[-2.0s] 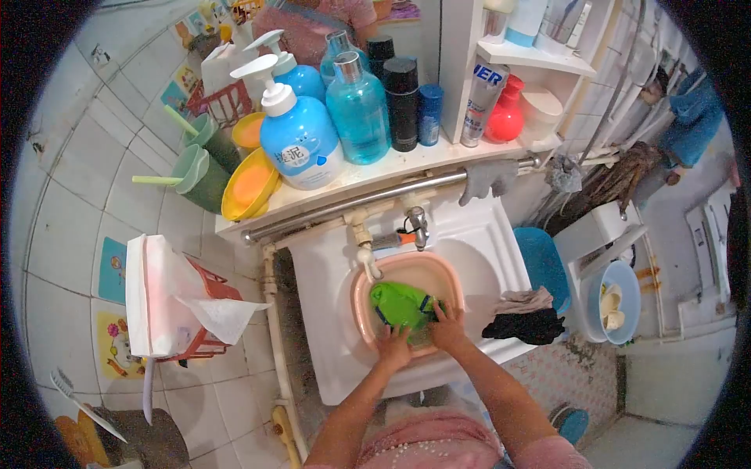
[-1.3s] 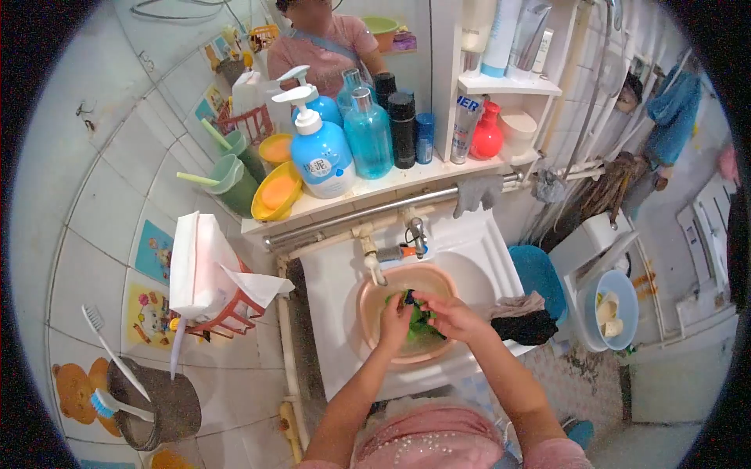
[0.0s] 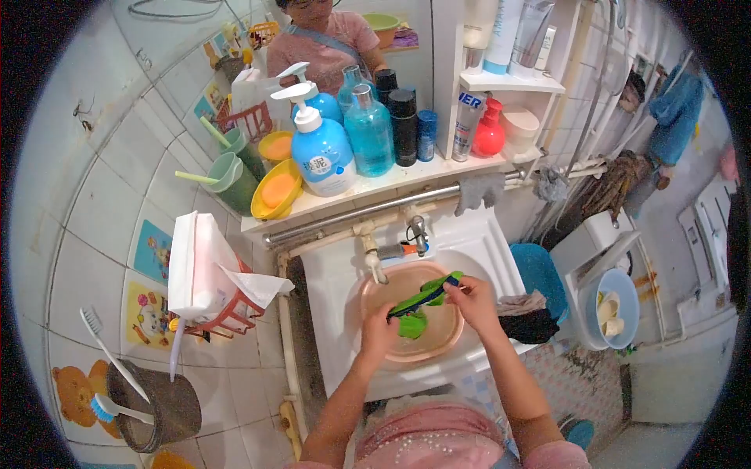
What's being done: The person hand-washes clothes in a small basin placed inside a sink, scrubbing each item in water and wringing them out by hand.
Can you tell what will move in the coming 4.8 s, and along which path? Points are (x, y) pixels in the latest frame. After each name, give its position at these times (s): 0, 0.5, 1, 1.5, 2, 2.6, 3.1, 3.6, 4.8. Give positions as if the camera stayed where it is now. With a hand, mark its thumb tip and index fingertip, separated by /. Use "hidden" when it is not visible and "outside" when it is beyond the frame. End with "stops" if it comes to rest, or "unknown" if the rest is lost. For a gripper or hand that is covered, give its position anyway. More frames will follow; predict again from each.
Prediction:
green underwear with navy trim: (420, 303) (413, 298) (411, 311) (416, 318) (415, 307) (413, 308) (413, 313) (416, 320) (439, 302)
left hand: (394, 317)/(392, 304) (372, 304)/(369, 296) (404, 333)/(408, 321) (395, 315)/(394, 306) (374, 295)/(373, 287) (381, 301)/(382, 304) (410, 329)/(409, 325) (399, 310)/(397, 317) (432, 331)/(419, 299)
right hand: (447, 287)/(450, 290) (445, 289)/(449, 284) (426, 340)/(424, 327) (442, 327)/(447, 303) (454, 290)/(455, 287) (445, 302)/(445, 287) (427, 339)/(422, 322) (434, 321)/(438, 321) (459, 293)/(457, 287)

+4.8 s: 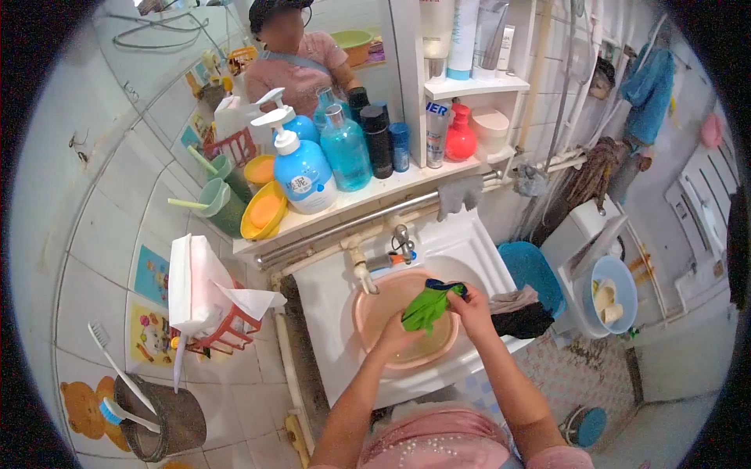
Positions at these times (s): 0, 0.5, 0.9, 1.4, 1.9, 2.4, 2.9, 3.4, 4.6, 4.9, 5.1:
green underwear with navy trim: (428, 305) (415, 319) (424, 317) (422, 317) (420, 331) (416, 313) (416, 322) (416, 319) (403, 303) (407, 305) (398, 296)
left hand: (425, 335)/(411, 305) (420, 330)/(409, 304) (422, 332)/(413, 300) (425, 328)/(412, 299) (429, 334)/(423, 310) (423, 323)/(412, 308) (427, 323)/(425, 301) (429, 317)/(422, 302) (417, 297)/(414, 289) (421, 300)/(412, 290) (417, 292)/(401, 282)
right hand: (447, 294)/(444, 289) (426, 340)/(438, 299) (425, 326)/(431, 301) (417, 321)/(423, 305) (407, 315)/(406, 290) (421, 290)/(427, 290) (414, 321)/(405, 279) (408, 296)/(416, 282) (409, 328)/(406, 310) (408, 333)/(402, 310) (404, 323)/(421, 286)

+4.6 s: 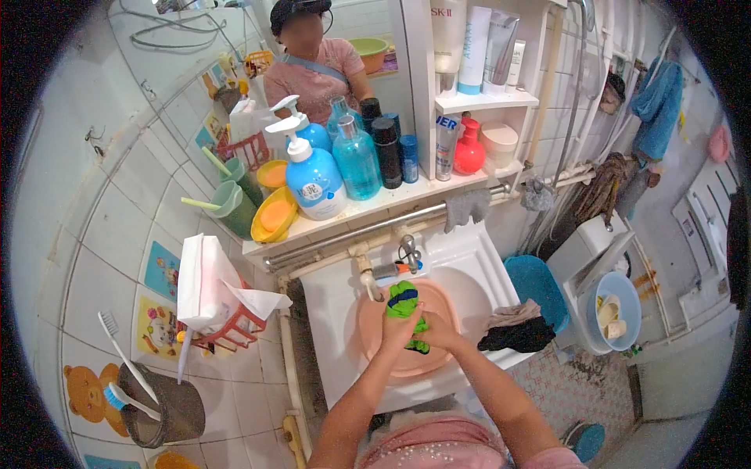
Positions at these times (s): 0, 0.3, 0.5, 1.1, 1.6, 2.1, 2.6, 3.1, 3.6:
left hand: (420, 306)/(417, 298) (424, 309)/(416, 299) (420, 301)/(405, 290) (404, 299)/(393, 295) (411, 313)/(392, 299) (415, 318)/(400, 295) (410, 309)/(394, 298) (416, 306)/(404, 298) (416, 310)/(406, 297)
right hand: (411, 336)/(409, 319) (409, 341)/(405, 318) (407, 331)/(425, 295) (412, 332)/(416, 298) (412, 345)/(405, 330) (408, 349)/(402, 333) (415, 346)/(434, 309) (418, 334)/(419, 322) (410, 342)/(409, 332)

